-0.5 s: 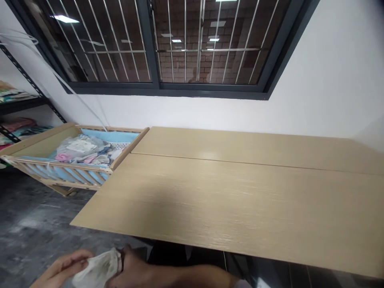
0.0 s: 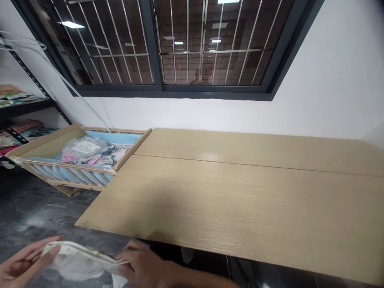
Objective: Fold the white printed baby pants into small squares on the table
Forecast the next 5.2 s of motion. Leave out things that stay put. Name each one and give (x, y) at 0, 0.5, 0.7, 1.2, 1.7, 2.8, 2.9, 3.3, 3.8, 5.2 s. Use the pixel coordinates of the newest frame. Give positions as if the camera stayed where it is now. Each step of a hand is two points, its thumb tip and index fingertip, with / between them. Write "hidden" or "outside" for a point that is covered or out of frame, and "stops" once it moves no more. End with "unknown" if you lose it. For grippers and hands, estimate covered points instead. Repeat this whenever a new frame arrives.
white printed baby pants: (84, 265) (151, 219) (179, 204) (187, 184) (187, 187) (174, 197) (174, 198) (173, 198) (174, 187) (174, 189)
right hand: (116, 273)/(107, 265) (184, 206)/(184, 196) (209, 178)/(206, 171) (210, 161)/(208, 160) (209, 162)/(210, 163) (181, 158)/(181, 155) (180, 159)/(179, 156) (173, 160)/(173, 158) (160, 227)/(150, 215) (170, 247)/(168, 227)

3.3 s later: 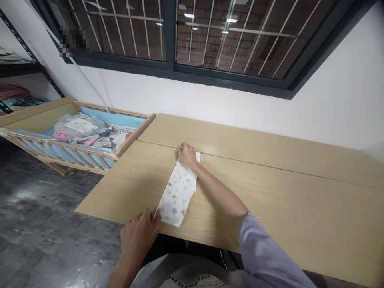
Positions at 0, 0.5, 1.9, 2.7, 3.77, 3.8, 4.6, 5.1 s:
white printed baby pants: (179, 190) (183, 180) (185, 182) (193, 176) (195, 167) (195, 167) (195, 167) (194, 170)
left hand: (157, 212)/(153, 223) (182, 241)/(176, 220) (163, 231)/(167, 221) (178, 185)/(181, 184) (194, 198)/(187, 189) (193, 198)/(187, 188) (187, 196)/(188, 187) (176, 185)/(181, 187)
right hand: (180, 150)/(181, 148) (168, 219)/(157, 207) (178, 240)/(176, 220) (195, 188)/(191, 181) (178, 185)/(171, 177) (179, 184)/(171, 176) (190, 166)/(187, 157) (197, 188)/(195, 186)

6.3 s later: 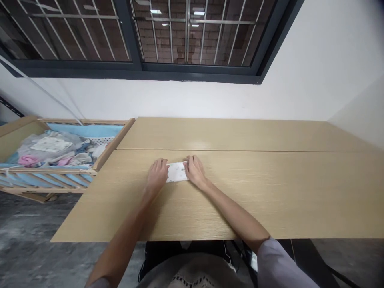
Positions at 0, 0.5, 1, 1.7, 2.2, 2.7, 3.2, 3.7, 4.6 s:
white printed baby pants: (177, 172) (176, 171) (177, 172) (179, 165) (182, 180) (179, 179) (179, 179) (179, 179) (165, 206)
left hand: (170, 167)/(169, 163) (179, 182)/(173, 167) (178, 184)/(175, 169) (172, 173)/(170, 167) (177, 185)/(173, 182) (195, 202)/(186, 188) (192, 202)/(187, 187) (186, 197)/(184, 185) (163, 198)/(158, 205)
right hand: (185, 164)/(186, 159) (180, 181)/(180, 164) (183, 184)/(180, 165) (186, 161)/(185, 151) (182, 169)/(184, 161) (176, 184)/(168, 173) (180, 184)/(170, 177) (183, 164)/(179, 155) (171, 197)/(174, 193)

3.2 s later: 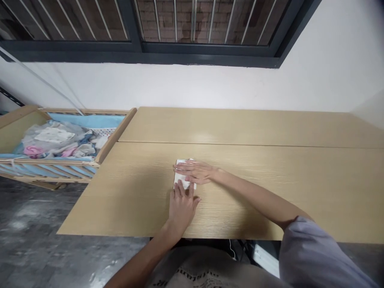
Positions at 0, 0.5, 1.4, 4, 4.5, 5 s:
white printed baby pants: (184, 176) (184, 176) (169, 204) (140, 247) (193, 196) (188, 177)
left hand: (196, 198)/(192, 182) (190, 193)/(188, 180) (167, 196)/(161, 202) unknown
right hand: (185, 180)/(174, 172) (187, 159)/(184, 149) (175, 194)/(178, 190) (180, 215)/(167, 206) (220, 159)/(213, 156) (209, 144)/(206, 146)

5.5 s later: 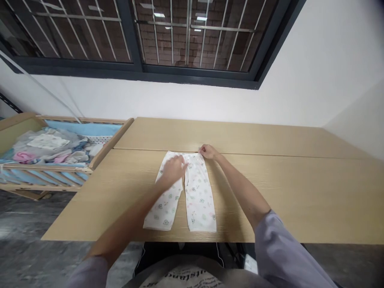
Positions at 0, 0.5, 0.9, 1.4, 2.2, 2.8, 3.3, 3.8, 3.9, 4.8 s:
white printed baby pants: (182, 185) (179, 184) (175, 185) (164, 192) (161, 189) (161, 189) (161, 189) (167, 191) (168, 194) (172, 174)
left hand: (188, 166)/(184, 166) (218, 229)/(213, 232) (198, 221)/(191, 234) (146, 226)/(143, 241) (160, 239)/(161, 227) (162, 243)/(164, 228) (162, 243)/(164, 228) (158, 244)/(163, 237) (156, 247)/(165, 244) (163, 156)/(165, 155)
right hand: (200, 153)/(200, 153) (199, 154)/(201, 153) (191, 147)/(191, 145) (168, 151)/(168, 150) (144, 204)/(138, 190) (163, 184)/(157, 173) (168, 161)/(165, 151) (170, 253)/(166, 238) (174, 250)/(168, 243) (178, 158)/(176, 153)

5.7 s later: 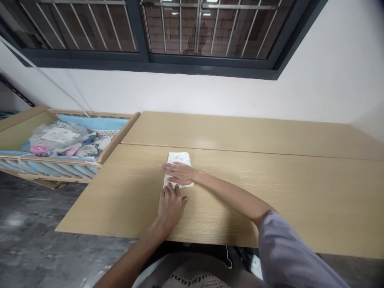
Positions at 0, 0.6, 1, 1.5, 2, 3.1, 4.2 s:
left hand: (184, 196)/(176, 186) (183, 197)/(177, 186) (177, 193)/(177, 193) (169, 189)/(172, 188) (168, 189)/(171, 191) (186, 169)/(181, 154) (175, 169)/(178, 161)
right hand: (169, 179)/(162, 171) (173, 159)/(169, 148) (180, 184)/(175, 172) (190, 187)/(185, 184) (191, 189)/(188, 188) (181, 169)/(180, 156) (192, 168)/(188, 158)

